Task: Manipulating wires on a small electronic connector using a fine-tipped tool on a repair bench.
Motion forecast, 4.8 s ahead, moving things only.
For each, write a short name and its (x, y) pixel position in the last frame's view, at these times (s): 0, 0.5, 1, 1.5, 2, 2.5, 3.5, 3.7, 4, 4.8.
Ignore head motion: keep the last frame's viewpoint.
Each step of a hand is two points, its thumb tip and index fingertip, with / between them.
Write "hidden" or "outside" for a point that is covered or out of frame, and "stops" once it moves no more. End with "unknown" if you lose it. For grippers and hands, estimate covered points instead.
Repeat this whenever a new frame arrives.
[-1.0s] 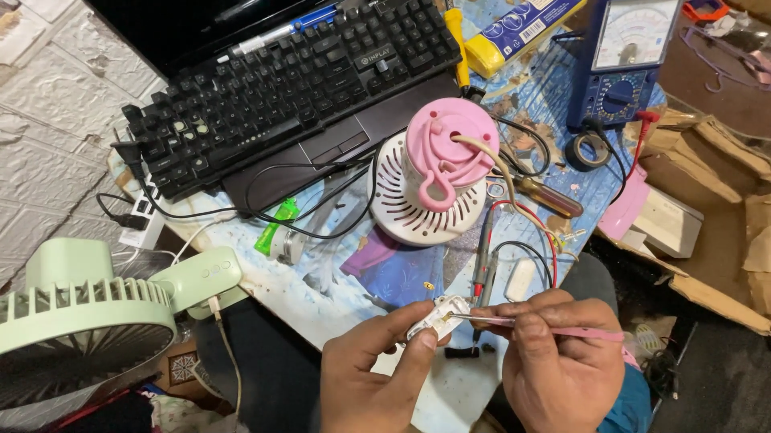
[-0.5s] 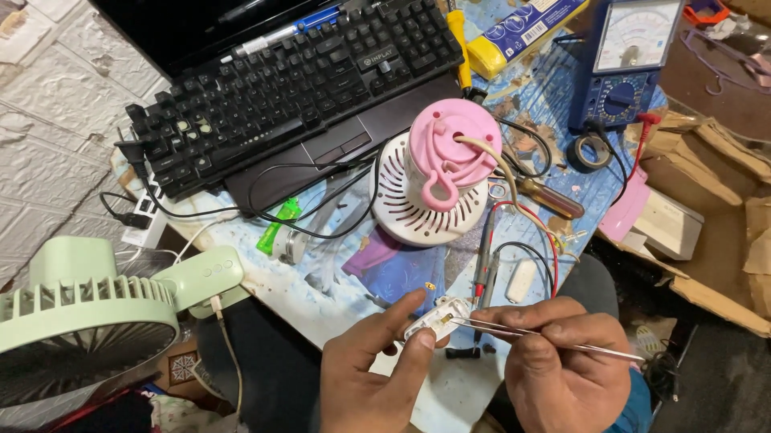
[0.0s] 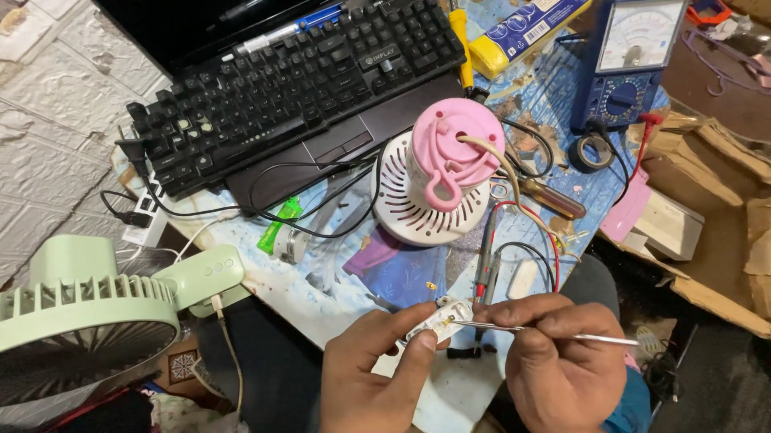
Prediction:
small white plastic switch connector: (441, 322) (441, 337) (443, 343) (439, 347) (437, 349) (436, 345) (436, 349) (437, 349) (434, 345) (432, 344)
pink-handled metal tweezers: (546, 333) (538, 323) (540, 326) (537, 335) (538, 337) (538, 345) (537, 342) (539, 344) (537, 358) (538, 367)
left hand: (427, 336)/(434, 309) (423, 341)/(438, 321) (423, 346)/(441, 325) (423, 347)/(438, 329) (422, 351)/(436, 328) (423, 348)/(434, 329) (422, 350)/(436, 332) (422, 350)/(437, 331) (418, 346)/(434, 329) (418, 344)/(430, 327)
right hand: (533, 333)/(546, 325) (525, 331)/(536, 320) (530, 335)/(541, 322) (498, 351)/(542, 337) (507, 350)/(544, 339) (517, 350)/(537, 339) (507, 346)/(536, 339) (509, 346)/(536, 341) (504, 358)/(535, 360) (508, 362)/(522, 365)

